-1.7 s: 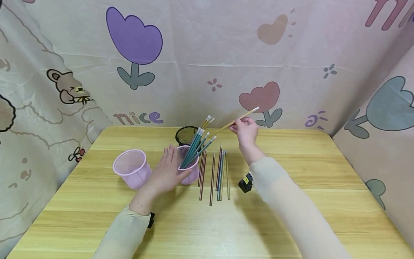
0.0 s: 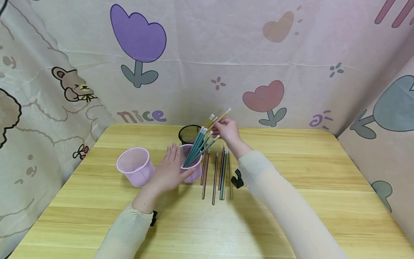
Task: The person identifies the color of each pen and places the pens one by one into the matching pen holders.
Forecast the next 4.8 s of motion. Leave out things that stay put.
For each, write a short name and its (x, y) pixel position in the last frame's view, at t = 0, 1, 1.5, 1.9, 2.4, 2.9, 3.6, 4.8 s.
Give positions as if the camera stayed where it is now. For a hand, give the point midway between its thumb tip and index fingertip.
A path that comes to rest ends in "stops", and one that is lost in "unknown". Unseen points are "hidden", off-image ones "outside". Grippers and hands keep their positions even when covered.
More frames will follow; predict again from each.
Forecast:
yellow pencil: (230, 175) (230, 175) (230, 175) (230, 175) (230, 175) (238, 174) (239, 167) (242, 139)
right hand: (210, 124) (215, 129) (228, 146) (230, 160) (228, 166) (232, 165) (234, 159) (245, 132)

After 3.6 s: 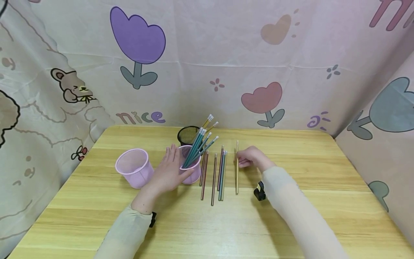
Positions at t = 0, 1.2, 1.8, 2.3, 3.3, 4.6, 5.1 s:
yellow pencil: (237, 168) (241, 140) (229, 123) (220, 122) (208, 129) hidden hidden
right hand: (233, 159) (243, 133) (229, 120) (220, 119) (208, 124) (227, 161) (225, 164)

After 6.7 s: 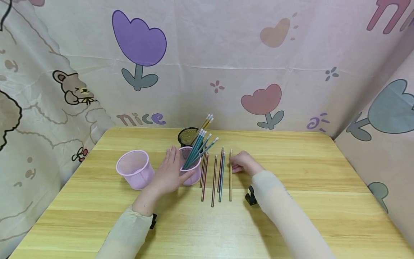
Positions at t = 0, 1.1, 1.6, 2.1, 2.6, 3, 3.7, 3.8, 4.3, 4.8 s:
yellow pencil: (231, 175) (238, 155) (238, 139) (237, 124) (224, 121) (216, 124) (212, 126) (212, 127) (205, 132) (205, 132)
right hand: (227, 164) (238, 146) (242, 130) (240, 119) (227, 116) (219, 118) (213, 121) (212, 122) (210, 124) (221, 143)

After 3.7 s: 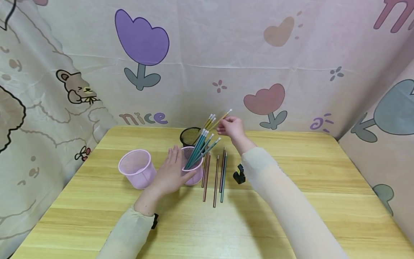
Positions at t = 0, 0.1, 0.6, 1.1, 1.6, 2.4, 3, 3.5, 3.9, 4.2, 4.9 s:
yellow pencil: (215, 126) (214, 127) (207, 131) (207, 131) (207, 131) hidden hidden hidden hidden hidden hidden
teal pencil: (224, 178) (224, 178) (224, 178) (224, 178) (224, 178) (232, 178) (235, 172) (236, 168) (236, 163) (238, 160) (236, 145)
right hand: (216, 121) (214, 122) (212, 124) (223, 144) (226, 164) (226, 166) (230, 159) (232, 156) (235, 151) (239, 148) (240, 135)

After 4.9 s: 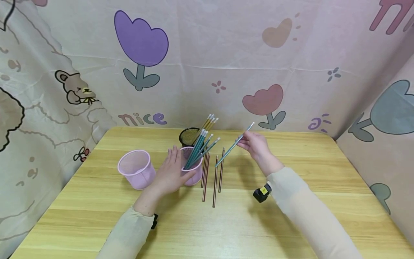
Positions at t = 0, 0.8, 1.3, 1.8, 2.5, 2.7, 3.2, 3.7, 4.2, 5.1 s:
teal pencil: (235, 145) (224, 137) (218, 135) (211, 144) (203, 151) (199, 152) hidden hidden hidden hidden
right hand: (239, 135) (230, 129) (222, 126) (214, 137) (202, 150) (202, 153) (220, 152) (230, 152) (237, 152) (243, 153)

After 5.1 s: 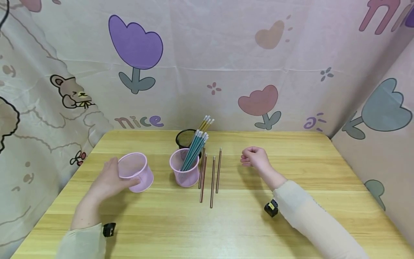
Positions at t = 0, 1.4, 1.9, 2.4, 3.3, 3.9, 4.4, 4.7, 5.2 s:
red pencil: (219, 171) (219, 171) (227, 171) (231, 164) (244, 141) (220, 124) (180, 136) (174, 143) (170, 152)
pink pen holder: (136, 172) (155, 164) stops
left hand: (124, 172) (145, 161) (147, 160) stops
right hand: (239, 153) (217, 165) (221, 165) (230, 158) (249, 135) (221, 118) (176, 132) (170, 139) (165, 147)

